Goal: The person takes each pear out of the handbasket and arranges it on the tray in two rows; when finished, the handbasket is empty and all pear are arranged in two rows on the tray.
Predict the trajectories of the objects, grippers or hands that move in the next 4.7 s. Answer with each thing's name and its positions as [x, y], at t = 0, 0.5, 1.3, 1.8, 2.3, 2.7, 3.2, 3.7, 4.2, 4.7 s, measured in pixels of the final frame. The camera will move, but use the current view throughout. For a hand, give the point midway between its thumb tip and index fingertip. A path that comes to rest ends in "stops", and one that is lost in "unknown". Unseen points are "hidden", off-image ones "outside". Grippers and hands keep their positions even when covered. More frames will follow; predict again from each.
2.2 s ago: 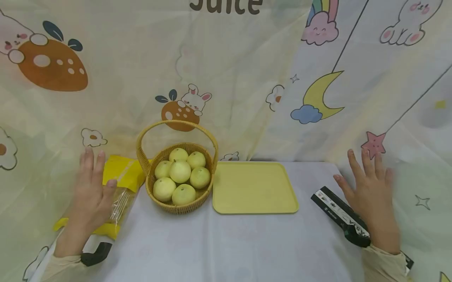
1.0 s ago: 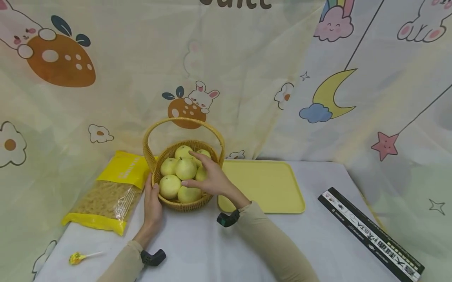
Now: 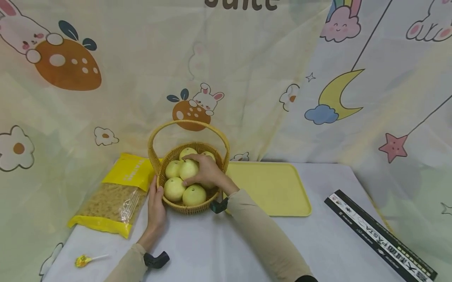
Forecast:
pale yellow pear: [189, 171] [189, 168] [206, 173] [229, 167] [244, 159] [246, 158] [239, 160] [236, 164] stops
right hand: [183, 171] [184, 167] [203, 173] [227, 168] [243, 159] [246, 157] [239, 158] [234, 161] [233, 160] [236, 155]

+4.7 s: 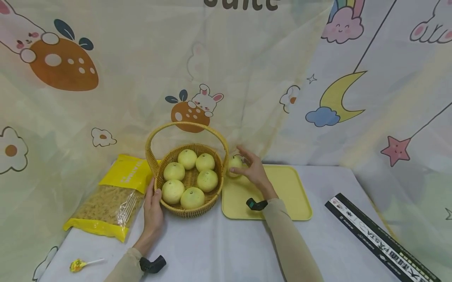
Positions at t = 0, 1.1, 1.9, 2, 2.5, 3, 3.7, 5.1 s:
pale yellow pear: [192, 199] [192, 199] [192, 199] [192, 199] [192, 199] [191, 200] [190, 197] [195, 188]
right hand: [235, 157] [222, 155] [188, 184] [187, 186] [184, 194] [183, 197] [182, 193] [189, 188]

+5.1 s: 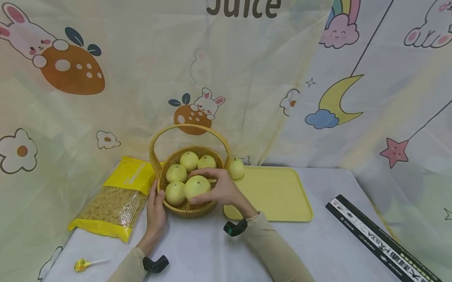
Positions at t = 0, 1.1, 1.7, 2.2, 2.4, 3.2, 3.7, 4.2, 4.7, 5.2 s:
pale yellow pear: [198, 189] [244, 164] [260, 160] [256, 167] stops
right hand: [192, 189] [241, 161] [258, 155] [254, 163] [253, 164] [253, 165] [255, 158] [253, 148] [214, 170] [200, 174]

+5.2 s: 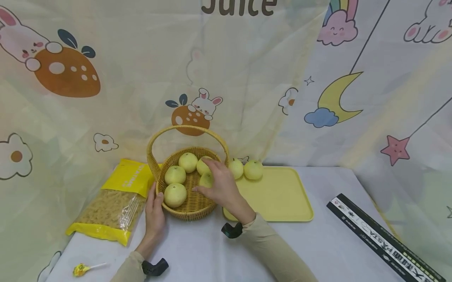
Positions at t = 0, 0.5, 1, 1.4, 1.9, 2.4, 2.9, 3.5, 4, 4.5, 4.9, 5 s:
pale yellow pear: [208, 183] [206, 183] [202, 188] [198, 191] [199, 185] [219, 179] [237, 169] [264, 160] [274, 162] [278, 166] [274, 171] [273, 171]
right hand: [199, 175] [202, 178] [199, 189] [193, 195] [192, 187] [213, 179] [233, 168] [262, 157] [271, 159] [275, 163] [272, 167] [271, 167]

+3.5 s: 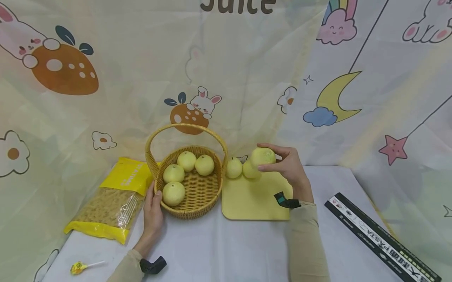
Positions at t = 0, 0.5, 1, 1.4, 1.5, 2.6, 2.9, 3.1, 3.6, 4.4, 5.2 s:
pale yellow pear: [263, 159] [273, 161] [276, 166] [272, 170] stops
right hand: [261, 156] [270, 158] [274, 162] [270, 166] [270, 166] [278, 148] [266, 146] [246, 152] [188, 180] [172, 182] [169, 191]

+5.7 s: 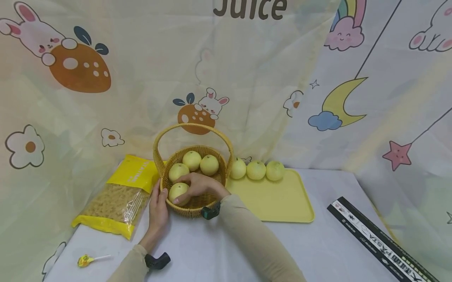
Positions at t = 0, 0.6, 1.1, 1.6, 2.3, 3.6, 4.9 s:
pale yellow pear: [179, 193] [181, 192] [191, 183] [204, 185] [240, 175] [294, 164] [294, 171]
right hand: [174, 194] [175, 192] [185, 181] [201, 183] [239, 172] [295, 158] [296, 164]

